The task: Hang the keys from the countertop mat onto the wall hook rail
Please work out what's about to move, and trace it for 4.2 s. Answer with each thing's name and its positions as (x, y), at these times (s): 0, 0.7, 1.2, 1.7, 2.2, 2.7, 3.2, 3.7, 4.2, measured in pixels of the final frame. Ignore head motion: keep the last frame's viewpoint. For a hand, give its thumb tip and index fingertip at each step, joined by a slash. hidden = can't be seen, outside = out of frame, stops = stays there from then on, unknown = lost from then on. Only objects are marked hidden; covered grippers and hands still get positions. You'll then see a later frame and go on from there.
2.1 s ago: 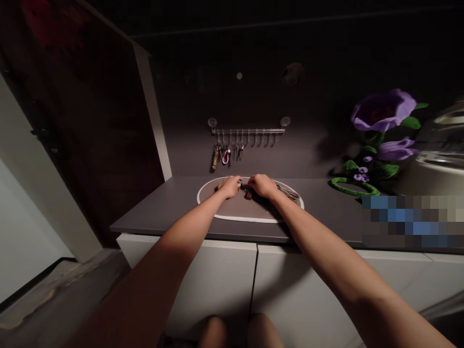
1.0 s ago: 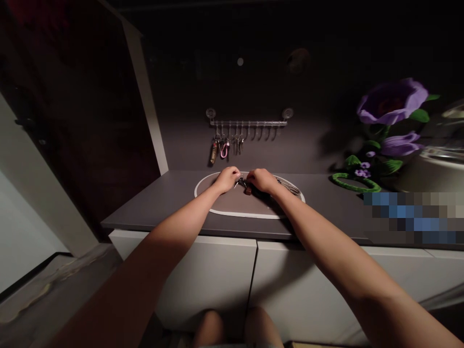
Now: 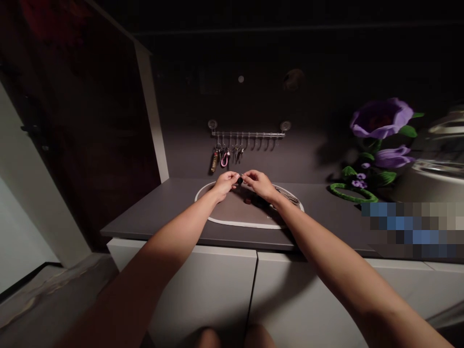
small black-headed key on a ring: (240, 181) (245, 176) (251, 154) (250, 151) (250, 154) stops
left hand: (241, 174)/(239, 177) (242, 173)/(241, 174) (244, 184)/(245, 186) (244, 184)/(246, 187) (243, 184)/(244, 186) (242, 184)/(243, 186) (248, 187)/(248, 186) (251, 189)/(251, 188) (256, 194)/(252, 194)
right hand: (243, 177)/(242, 178) (246, 172)/(247, 174) (253, 149)/(251, 151) (252, 145)/(250, 145) (251, 148)/(250, 149) (252, 152)/(252, 152) (257, 164)/(256, 165) (263, 181)/(260, 180) (262, 187)/(258, 187)

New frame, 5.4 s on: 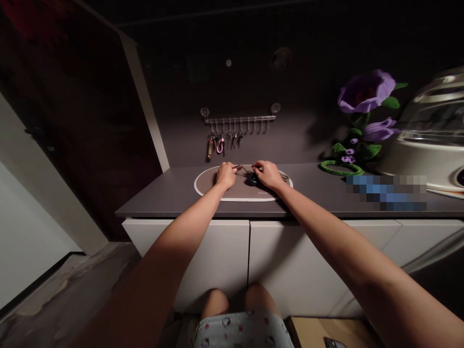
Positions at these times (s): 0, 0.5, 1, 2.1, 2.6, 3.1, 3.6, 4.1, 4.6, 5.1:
key bunch with brown tag and black fob: (239, 171) (235, 165) (232, 168) (237, 164) (243, 160) (247, 155) (250, 143) stops
left hand: (234, 169)/(235, 169) (230, 162)/(231, 163) (225, 157)/(228, 157) (233, 157)/(235, 157) (233, 161)/(232, 158) (243, 166)/(242, 162) (243, 166)/(241, 163) (241, 166)/(243, 167) stops
right hand: (255, 168)/(251, 167) (253, 169)/(249, 167) (250, 169)/(247, 168) (245, 165)/(243, 165) (254, 154)/(252, 156) (254, 143)/(253, 146) (255, 127)/(253, 132) (252, 128)/(249, 132) (253, 131)/(250, 135) (254, 137)/(252, 137)

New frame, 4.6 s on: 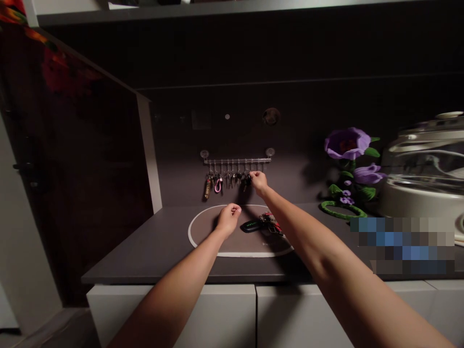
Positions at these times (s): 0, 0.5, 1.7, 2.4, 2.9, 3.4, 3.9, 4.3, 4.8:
metal keys on linked rings: hidden hidden hidden (272, 221) (272, 221) (272, 221) (266, 217) (261, 205) (257, 193)
left hand: (240, 209)/(241, 210) (240, 210)/(242, 210) (244, 213)/(246, 212) (248, 218)/(249, 219) stops
right hand: (249, 171)/(247, 175) (250, 177)/(248, 177) (261, 200)/(262, 200) (278, 229)/(278, 232) (279, 234)/(277, 230) (278, 234)/(272, 233) (264, 212)/(265, 213) (257, 194)/(259, 193) (253, 177)/(257, 177)

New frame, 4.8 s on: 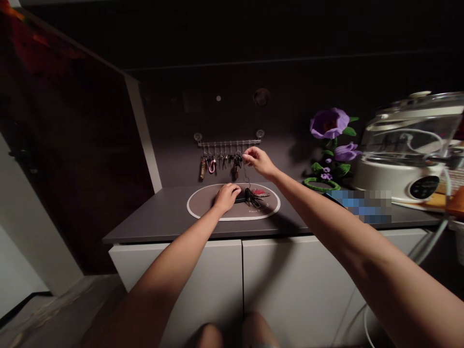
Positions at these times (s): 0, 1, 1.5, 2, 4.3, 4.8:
metal keys on linked rings: (246, 170) (240, 173) (233, 186) (231, 185) (245, 164) (243, 164)
left hand: (239, 189)/(241, 191) (228, 178)/(230, 182) (224, 176)/(224, 177) (229, 177)/(230, 178) (230, 184)/(232, 187) (240, 190)/(243, 188)
right hand: (242, 156)/(246, 156) (250, 157)/(253, 159) (243, 181)/(245, 179) (234, 182)/(233, 182) (249, 156)/(249, 157) (255, 176)/(255, 176)

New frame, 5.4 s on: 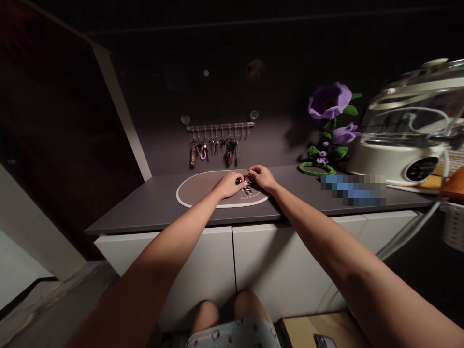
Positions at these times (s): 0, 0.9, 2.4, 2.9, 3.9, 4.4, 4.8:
large key bunch with black strap and red fob: (244, 185) (242, 183) (234, 177) (233, 167) (243, 151) stops
left hand: (247, 183)/(245, 183) (237, 175)/(239, 177) (230, 165)/(231, 167) (224, 163)/(227, 164) (225, 165)/(229, 167) stops
right hand: (250, 172)/(248, 172) (246, 174)/(245, 174) (236, 167)/(237, 169) (236, 150)/(239, 153) (247, 133)/(249, 138) (247, 130)/(246, 135) unknown

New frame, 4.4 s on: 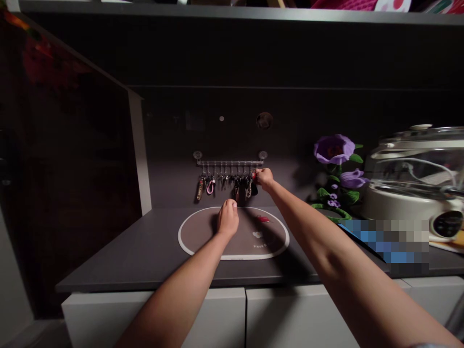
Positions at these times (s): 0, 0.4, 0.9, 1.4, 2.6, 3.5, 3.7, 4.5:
key with red tag: (263, 219) (263, 219) (263, 219) (263, 219) (255, 222) (249, 219) (249, 220) (246, 215)
left hand: (233, 204)/(237, 206) (233, 204)/(238, 207) (234, 204)/(238, 207) (237, 207)/(241, 208) (243, 214)/(245, 215) (246, 210)/(247, 213) (246, 210)/(247, 213) (241, 206)/(241, 207)

